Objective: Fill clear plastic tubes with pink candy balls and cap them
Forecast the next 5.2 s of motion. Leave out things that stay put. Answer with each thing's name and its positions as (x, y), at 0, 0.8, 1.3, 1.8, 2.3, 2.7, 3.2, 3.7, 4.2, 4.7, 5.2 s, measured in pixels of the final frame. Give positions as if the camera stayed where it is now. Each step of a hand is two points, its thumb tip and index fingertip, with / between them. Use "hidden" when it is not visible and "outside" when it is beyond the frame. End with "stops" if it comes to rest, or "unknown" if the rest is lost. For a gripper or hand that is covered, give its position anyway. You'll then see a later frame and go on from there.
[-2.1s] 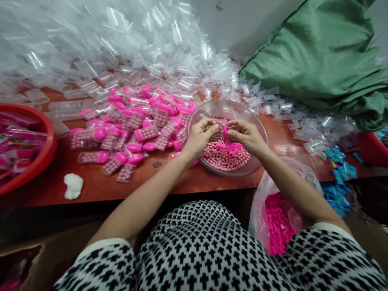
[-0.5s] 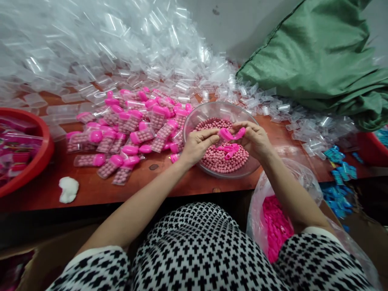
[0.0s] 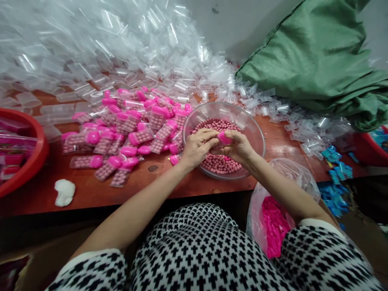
clear plastic tube: hidden hidden (259, 108) (202, 134) (214, 128) (220, 135) (223, 138) (219, 135) (219, 134) (226, 129) (224, 127)
pink flip cap: (220, 149) (220, 149) (220, 149) (220, 149) (220, 149) (220, 149) (220, 149) (221, 148) (228, 139) (244, 130) (244, 124)
left hand: (218, 140)/(222, 137) (169, 115)/(164, 98) (177, 118)/(166, 98) (197, 139)/(200, 123) (214, 135)/(214, 124) (223, 141)/(225, 138) (221, 142)/(223, 144) (221, 139)/(223, 135) (222, 140)/(223, 136) (223, 136)/(225, 131) (226, 132)/(224, 126)
right hand: (224, 134)/(219, 137) (252, 114)/(250, 111) (253, 111)/(250, 105) (203, 138)/(202, 140) (214, 142)/(216, 131) (225, 142)/(222, 137) (223, 148)/(226, 143) (226, 149)/(228, 146) (230, 136)/(229, 130) (242, 131)/(239, 124) (244, 125)/(240, 116)

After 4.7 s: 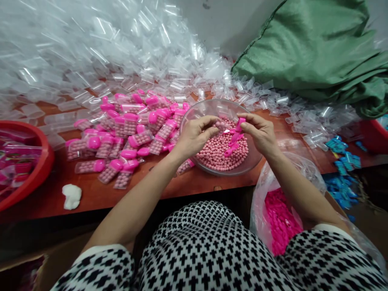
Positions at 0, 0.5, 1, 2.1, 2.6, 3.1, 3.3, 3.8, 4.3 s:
clear plastic tube: (221, 125) (218, 124) (211, 131) (210, 133) (211, 137) (162, 121) (163, 120) (164, 118) (165, 115)
pink flip cap: (240, 125) (239, 119) (221, 127) (220, 128) (216, 130) hidden hidden hidden hidden
clear plastic tube: hidden hidden hidden hidden hidden hidden hidden (258, 115) (229, 120)
left hand: (219, 133)/(221, 127) (221, 128)/(219, 122) (218, 134)/(221, 127) (216, 136)/(219, 129) (213, 135)/(217, 130) (161, 110)/(153, 98) (171, 113)/(163, 100) (172, 111)/(164, 99) (227, 129)/(225, 120)
right hand: (238, 126)/(235, 120) (238, 120)/(234, 111) (221, 131)/(215, 124) (225, 126)/(217, 126) (213, 125)/(210, 132) (235, 124)/(235, 124) (254, 107)/(252, 108) (255, 119)/(255, 115) (235, 122)/(233, 111)

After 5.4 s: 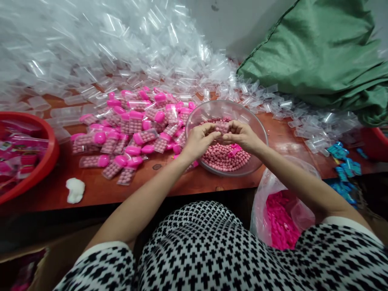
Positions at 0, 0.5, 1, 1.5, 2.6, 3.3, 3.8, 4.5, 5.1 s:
clear plastic tube: (222, 128) (219, 128) (218, 127) (217, 135) (219, 148) (212, 132) (219, 147) (188, 126) (164, 109)
pink flip cap: (232, 132) (232, 132) (227, 130) (226, 133) (227, 145) (223, 126) (227, 142) hidden hidden
left hand: (222, 134)/(223, 130) (225, 131)/(221, 127) (224, 132)/(222, 128) (224, 138)/(226, 131) (223, 147)/(227, 145) (218, 132)/(219, 125) (223, 144)/(228, 139) unknown
right hand: (223, 139)/(226, 131) (237, 127)/(235, 126) (227, 130)/(229, 129) (227, 138)/(224, 133) (229, 148)/(224, 146) (230, 140)/(228, 120) (230, 138)/(221, 143) (267, 101)/(256, 102) unknown

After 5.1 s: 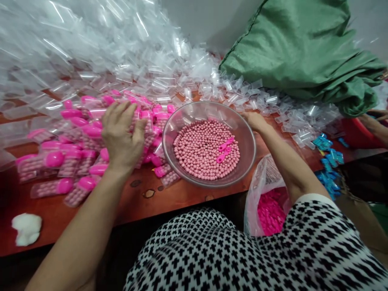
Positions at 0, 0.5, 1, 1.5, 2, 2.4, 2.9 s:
clear plastic tube: hidden (207, 143) (198, 164) (208, 142) (211, 146) stops
left hand: (148, 117)/(142, 105) (205, 148)/(208, 144) (182, 148)/(188, 139) (209, 148)/(211, 142) (214, 152)/(214, 146) stops

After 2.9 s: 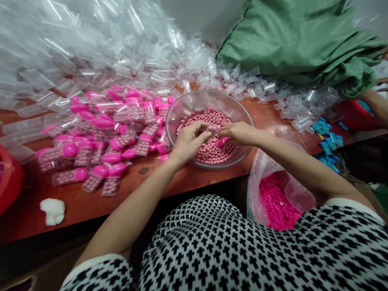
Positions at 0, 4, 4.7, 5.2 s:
clear plastic tube: (212, 129) hidden hidden (140, 108)

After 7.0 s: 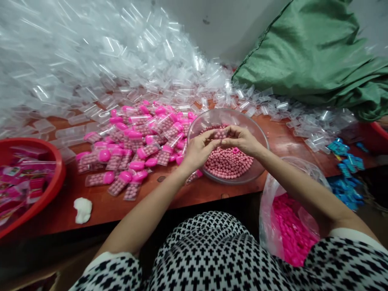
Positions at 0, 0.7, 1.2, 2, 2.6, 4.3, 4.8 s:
clear plastic tube: (221, 133) (225, 140) (222, 138) (221, 146) (218, 145) hidden hidden
pink flip cap: (236, 150) (236, 150) (236, 145) (229, 142) (226, 140) hidden hidden
left hand: (219, 141)/(221, 132) (223, 143)/(224, 136) (225, 142)/(224, 134) (224, 148)/(227, 141) (223, 144)/(225, 139) unknown
right hand: (221, 144)/(221, 137) (236, 143)/(237, 141) (237, 150)/(237, 150) (231, 147)/(226, 141) (230, 147)/(225, 136) (220, 172)/(215, 166) (238, 147)/(237, 148)

